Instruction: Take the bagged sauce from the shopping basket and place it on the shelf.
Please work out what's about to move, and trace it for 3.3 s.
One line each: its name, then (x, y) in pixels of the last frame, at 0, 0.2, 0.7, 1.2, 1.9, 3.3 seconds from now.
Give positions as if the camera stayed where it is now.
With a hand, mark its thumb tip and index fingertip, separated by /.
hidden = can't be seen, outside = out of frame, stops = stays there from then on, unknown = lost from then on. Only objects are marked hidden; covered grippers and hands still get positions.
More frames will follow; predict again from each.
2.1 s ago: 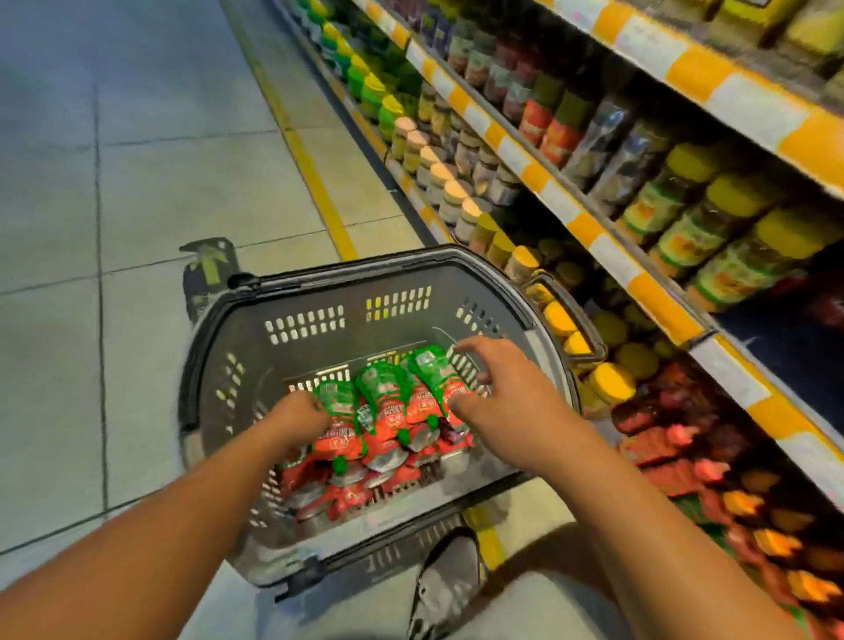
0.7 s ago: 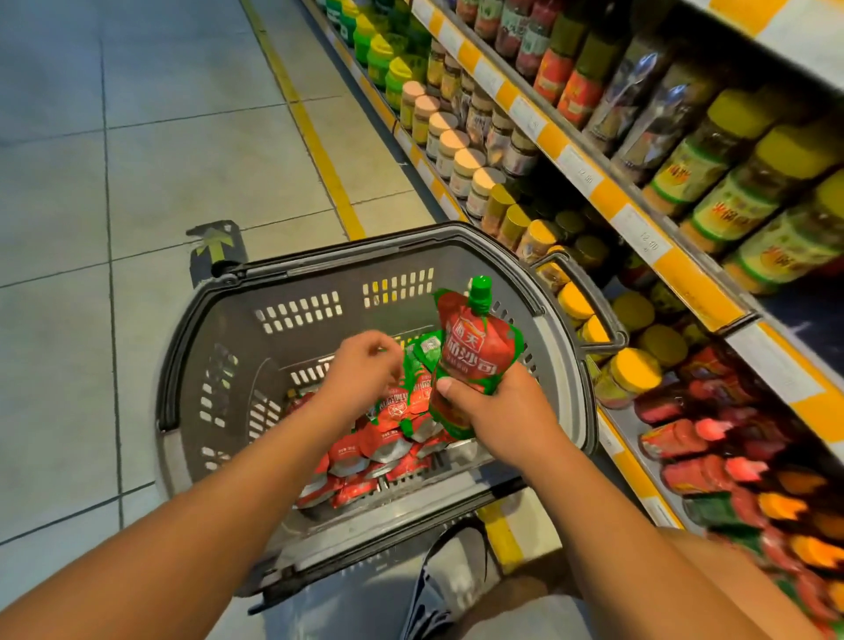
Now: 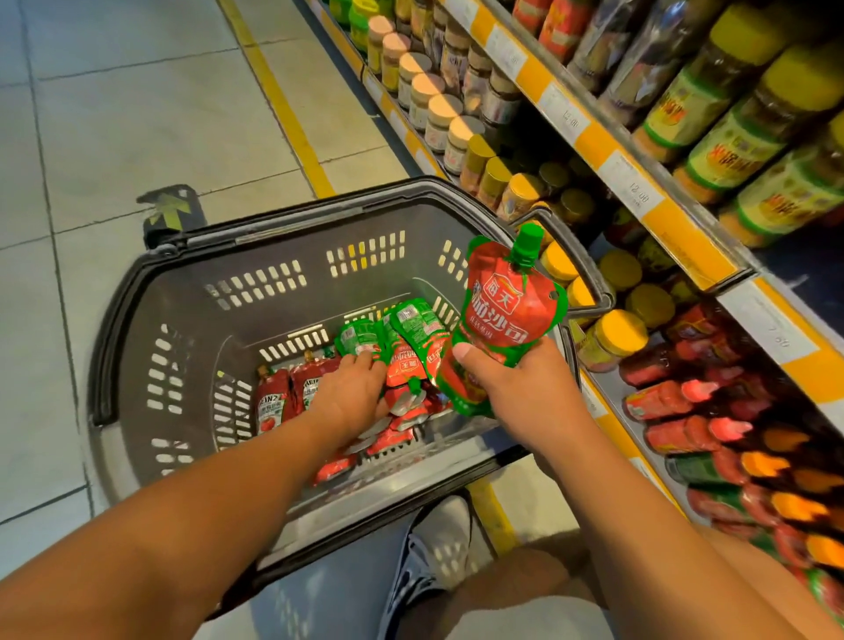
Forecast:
red and green sauce pouch: (498, 323) (492, 322) (484, 316) (510, 320) (803, 465) outside
red and green sauce pouch: (363, 346) (361, 347) (359, 345) (312, 350) (484, 381) outside
left hand: (389, 396)/(379, 371) (382, 401)/(376, 375) (358, 399)/(369, 377) (301, 339)/(303, 328) (470, 261)/(472, 242) outside
right hand: (456, 346)/(465, 344) (450, 347)/(458, 341) (443, 340)/(455, 340) (459, 345)/(474, 338) (714, 467)/(696, 428) outside

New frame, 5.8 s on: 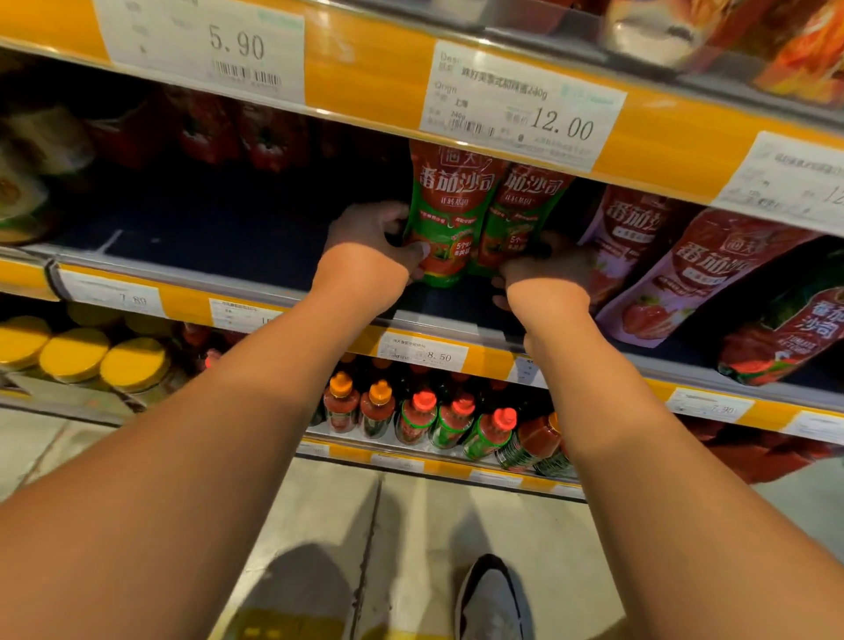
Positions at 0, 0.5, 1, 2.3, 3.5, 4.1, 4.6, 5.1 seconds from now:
red and green sauce pouch: (521, 214) (523, 201) (524, 210) hidden hidden hidden hidden (225, 285)
red and green sauce pouch: (448, 211) (467, 202) (470, 206) hidden hidden hidden hidden (456, 215)
red and green sauce pouch: hidden hidden (395, 364) (395, 364) outside outside outside (130, 276)
left hand: (423, 248)/(421, 219) (436, 228)/(437, 197) (425, 230)/(413, 192) outside outside outside outside unknown
right hand: (499, 267)/(513, 246) (495, 244)/(517, 228) (481, 267)/(485, 269) outside outside outside outside outside

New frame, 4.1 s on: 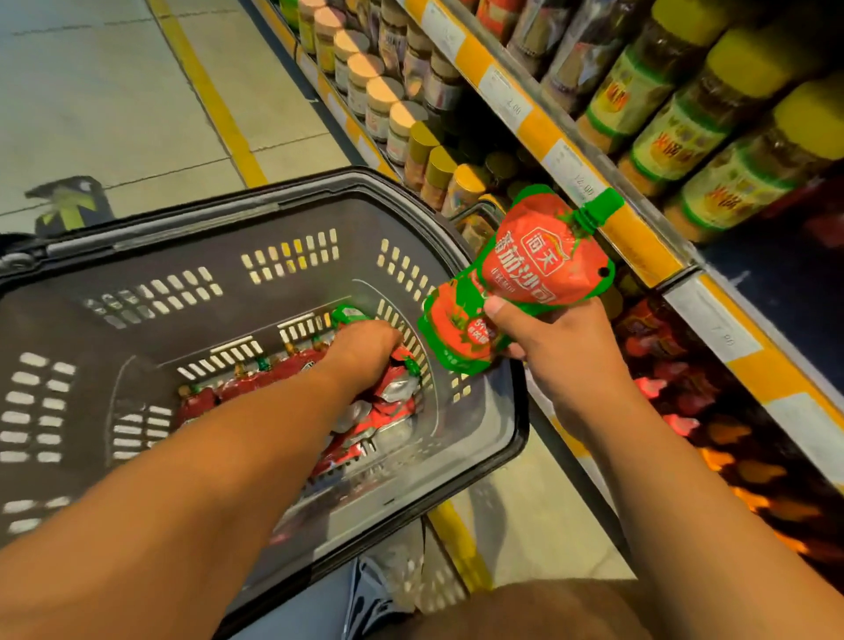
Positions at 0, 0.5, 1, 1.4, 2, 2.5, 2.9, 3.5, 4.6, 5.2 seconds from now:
red and green sauce pouch: (518, 280) (550, 265) outside outside outside outside outside outside hidden hidden
red and green sauce pouch: (363, 327) (343, 317) (534, 249) outside outside outside outside outside outside outside
left hand: (384, 354)/(391, 350) (342, 294)/(324, 275) (541, 210)/(517, 160) outside outside outside outside outside outside (260, 361)/(259, 372)
right hand: (490, 303)/(497, 287) (527, 292)/(528, 280) outside outside outside outside outside outside outside (592, 421)/(583, 414)

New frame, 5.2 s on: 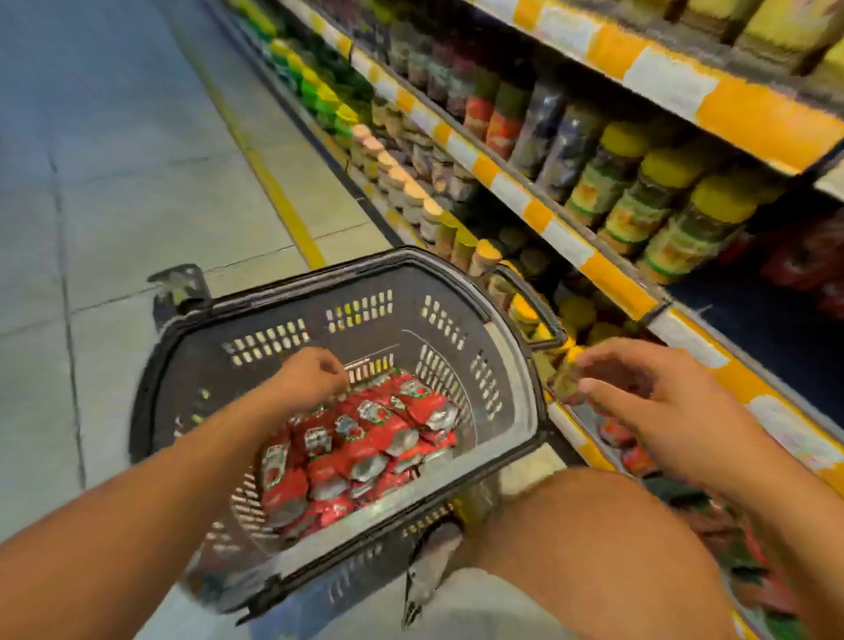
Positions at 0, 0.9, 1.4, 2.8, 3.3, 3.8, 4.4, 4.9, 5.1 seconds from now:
red Heinz ketchup pouch: (323, 458) (312, 444) (416, 376) (489, 359) (718, 389) outside outside outside outside
red Heinz ketchup pouch: (280, 478) (280, 478) (280, 478) (313, 427) (510, 320) outside outside outside outside
left hand: (342, 384)/(341, 392) (296, 439)/(288, 435) (407, 422)/(415, 413) (321, 436)/(310, 438) (486, 356)/(478, 334) (803, 414)/(782, 371) outside outside outside
right hand: (577, 385)/(569, 378) (372, 404)/(370, 402) (396, 364)/(402, 384) (473, 343)/(472, 341) (688, 364)/(665, 359) outside outside outside outside

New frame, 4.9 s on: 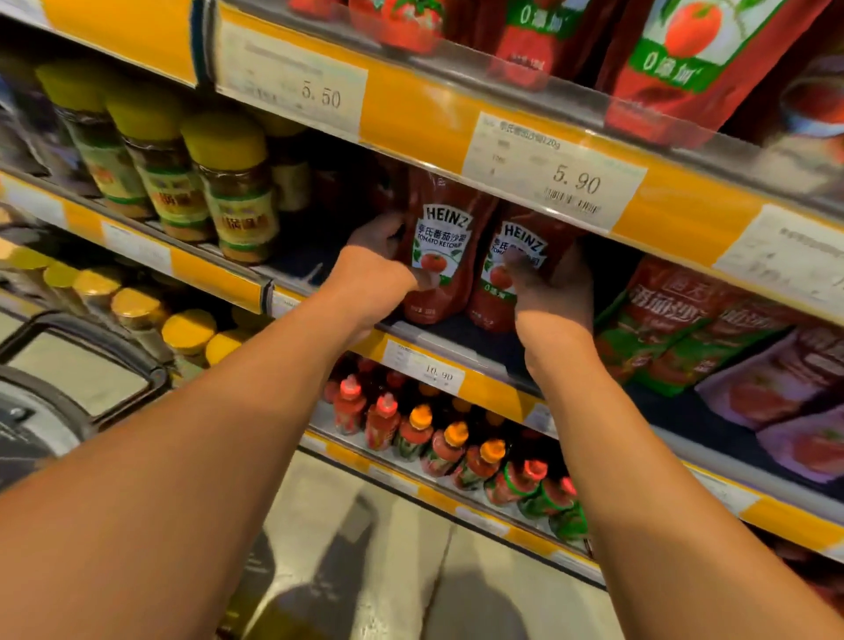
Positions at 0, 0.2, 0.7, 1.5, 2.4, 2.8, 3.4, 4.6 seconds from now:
red Heinz ketchup pouch: (514, 268) (512, 264) (508, 262) (559, 227) (555, 223) (557, 219) (510, 243) hidden
red Heinz ketchup pouch: (442, 247) (441, 248) (440, 244) (496, 207) (517, 193) (519, 191) (455, 222) hidden
left hand: (443, 288)/(429, 230) (439, 289)/(436, 236) (433, 278)/(416, 242) (500, 224)/(489, 195) (505, 213)/(488, 191) (513, 223)/(489, 186) (255, 334)/(268, 273) outside
right hand: (511, 243)/(541, 229) (501, 267)/(527, 258) (506, 283)/(518, 293) (523, 258)/(557, 243) (512, 275)/(526, 242) (512, 279)/(524, 242) (329, 349)/(343, 294) outside

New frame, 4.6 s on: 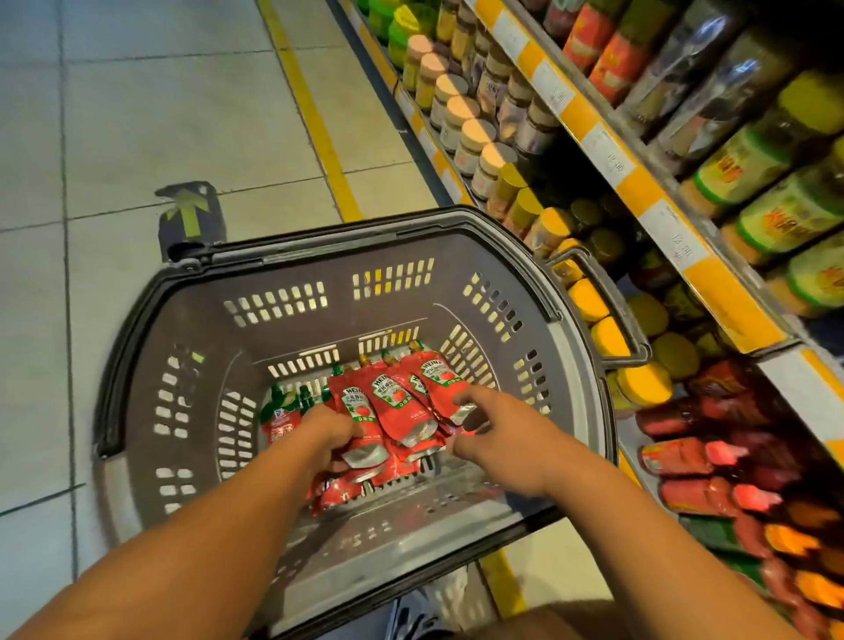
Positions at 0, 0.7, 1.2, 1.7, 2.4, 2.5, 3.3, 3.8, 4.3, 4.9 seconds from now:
red Heinz ketchup pouch: (356, 420) (504, 380) (531, 383) (582, 372) outside outside outside outside outside outside
red Heinz ketchup pouch: (397, 402) (397, 402) (397, 398) (403, 397) outside outside outside outside outside outside
left hand: (362, 435)/(353, 439) (397, 417)/(400, 424) (413, 412)/(401, 418) (405, 415)/(397, 408) outside outside outside outside outside outside
right hand: (445, 437)/(449, 394) (478, 380)/(490, 360) (506, 384)/(517, 362) (566, 363)/(571, 338) outside outside outside outside outside outside

